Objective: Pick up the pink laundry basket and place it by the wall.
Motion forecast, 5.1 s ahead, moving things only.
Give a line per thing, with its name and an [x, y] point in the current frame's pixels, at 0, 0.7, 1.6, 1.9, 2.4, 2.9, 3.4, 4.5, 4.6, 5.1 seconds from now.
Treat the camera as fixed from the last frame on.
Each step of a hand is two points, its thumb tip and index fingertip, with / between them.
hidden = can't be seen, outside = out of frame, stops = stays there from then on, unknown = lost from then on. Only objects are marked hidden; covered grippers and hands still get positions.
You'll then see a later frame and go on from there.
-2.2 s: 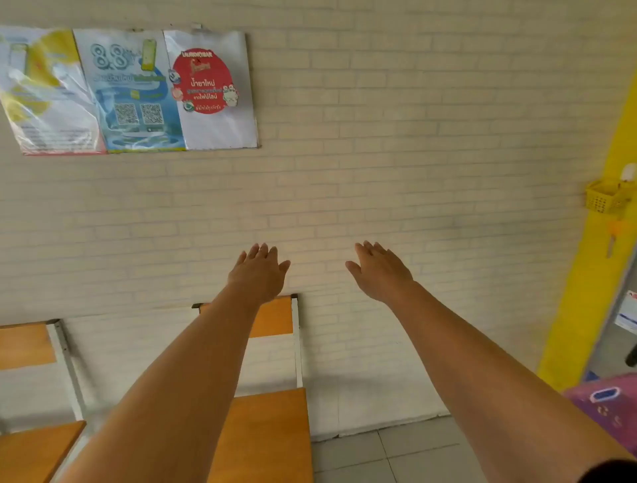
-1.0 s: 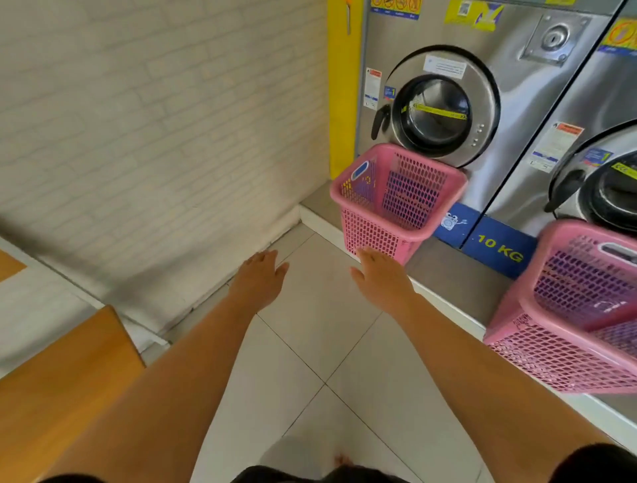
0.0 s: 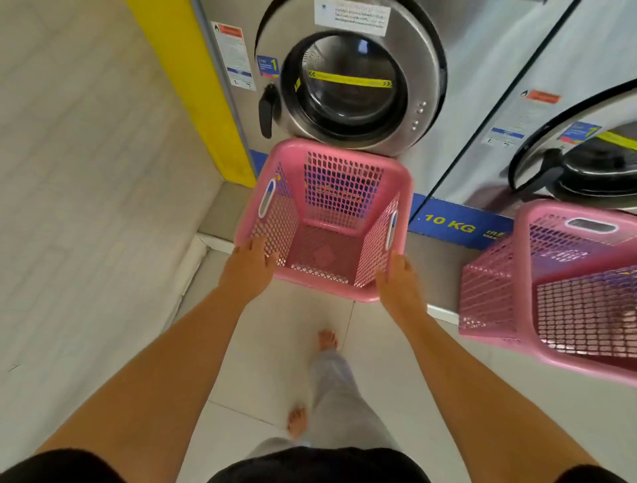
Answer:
pink square laundry basket: [326, 221] [328, 229] [309, 244] [272, 262] [153, 383] outside [99, 477] [81, 481] [74, 482] [74, 482]
left hand: [273, 255]/[263, 240] [271, 206]/[267, 179] [228, 225]/[233, 198] [179, 266]/[176, 236] [22, 466]/[3, 427] outside outside outside outside outside
right hand: [380, 271]/[392, 260] [387, 224]/[405, 202] [382, 233]/[385, 202] [344, 236]/[341, 205] [219, 324]/[203, 295] [129, 400]/[106, 377] [135, 394]/[105, 382] [132, 407]/[112, 385] [130, 417]/[114, 391] [165, 428]/[161, 392]

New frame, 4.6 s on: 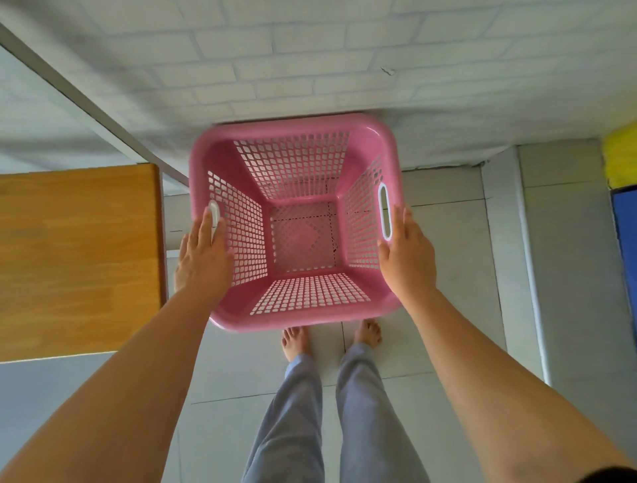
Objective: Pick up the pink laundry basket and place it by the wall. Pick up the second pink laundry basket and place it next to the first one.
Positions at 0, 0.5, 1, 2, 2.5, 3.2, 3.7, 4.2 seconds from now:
left hand: [235, 243]/[221, 210] [327, 284]/[314, 239] outside/[571, 417] outside outside outside outside outside
right hand: [383, 240]/[401, 204] [478, 343]/[508, 306] outside outside outside outside outside outside

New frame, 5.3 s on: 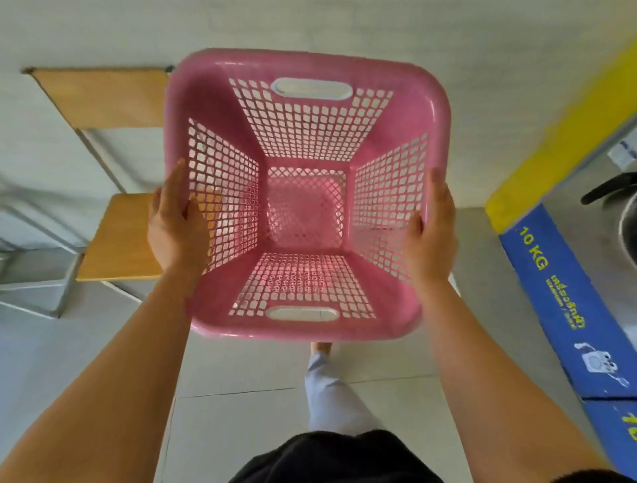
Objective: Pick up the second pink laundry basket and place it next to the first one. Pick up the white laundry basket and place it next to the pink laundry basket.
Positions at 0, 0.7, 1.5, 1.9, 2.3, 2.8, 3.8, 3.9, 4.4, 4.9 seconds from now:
pink square laundry basket: [307, 197] [298, 222] [297, 258] [304, 248] stops
left hand: [190, 206]/[177, 163] [233, 172]/[233, 149] [243, 213]/[243, 201] [260, 222]/[250, 212] [260, 207]/[253, 198] [300, 238]/[302, 223] outside outside outside outside
right hand: [419, 216]/[440, 171] [360, 174]/[363, 147] [339, 214]/[342, 198] [335, 215]/[342, 205] [334, 213]/[345, 202] [388, 281]/[408, 274] outside outside outside unknown

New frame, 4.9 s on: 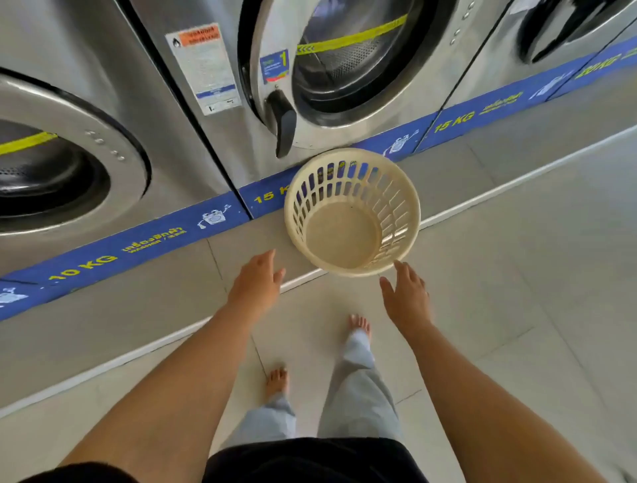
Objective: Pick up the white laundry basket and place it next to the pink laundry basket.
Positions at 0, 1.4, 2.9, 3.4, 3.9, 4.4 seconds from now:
white round laundry basket: [351, 213] [334, 240] outside outside outside outside
left hand: [281, 267]/[270, 249] [276, 265]/[268, 240] outside outside outside outside
right hand: [384, 278]/[396, 260] [393, 218]/[386, 197] outside outside outside outside

